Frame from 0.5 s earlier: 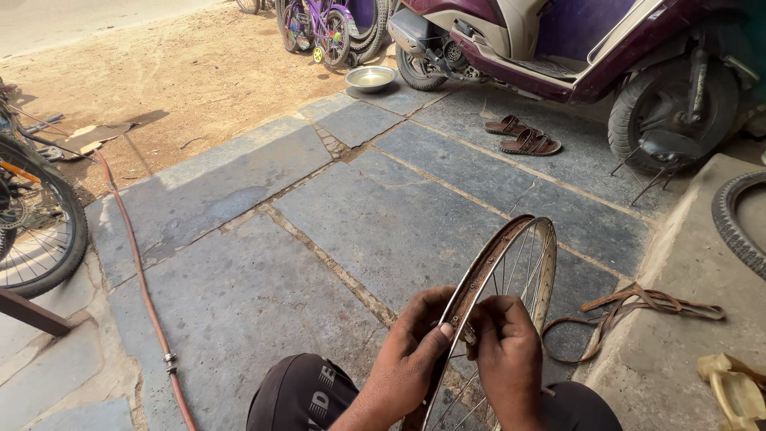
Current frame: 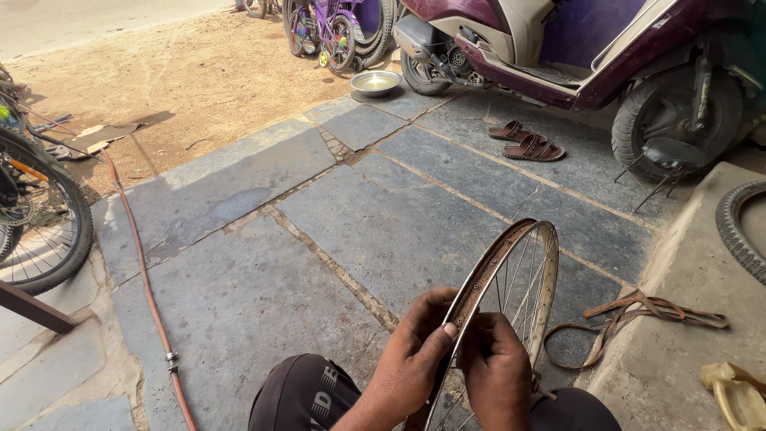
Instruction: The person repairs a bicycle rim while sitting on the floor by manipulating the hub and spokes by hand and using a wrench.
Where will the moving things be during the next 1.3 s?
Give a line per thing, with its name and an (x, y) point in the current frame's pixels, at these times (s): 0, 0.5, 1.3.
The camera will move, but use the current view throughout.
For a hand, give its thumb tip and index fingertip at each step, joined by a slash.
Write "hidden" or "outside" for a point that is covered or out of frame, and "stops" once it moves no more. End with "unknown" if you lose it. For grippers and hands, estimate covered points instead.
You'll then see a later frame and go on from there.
rusty spoked bicycle rim: (493, 332) (509, 327) (540, 329)
left hand: (452, 323)/(454, 292) (461, 323)/(468, 313) (470, 342)/(474, 334)
right hand: (461, 330)/(462, 326) (480, 331)/(461, 321) (501, 355)/(505, 336)

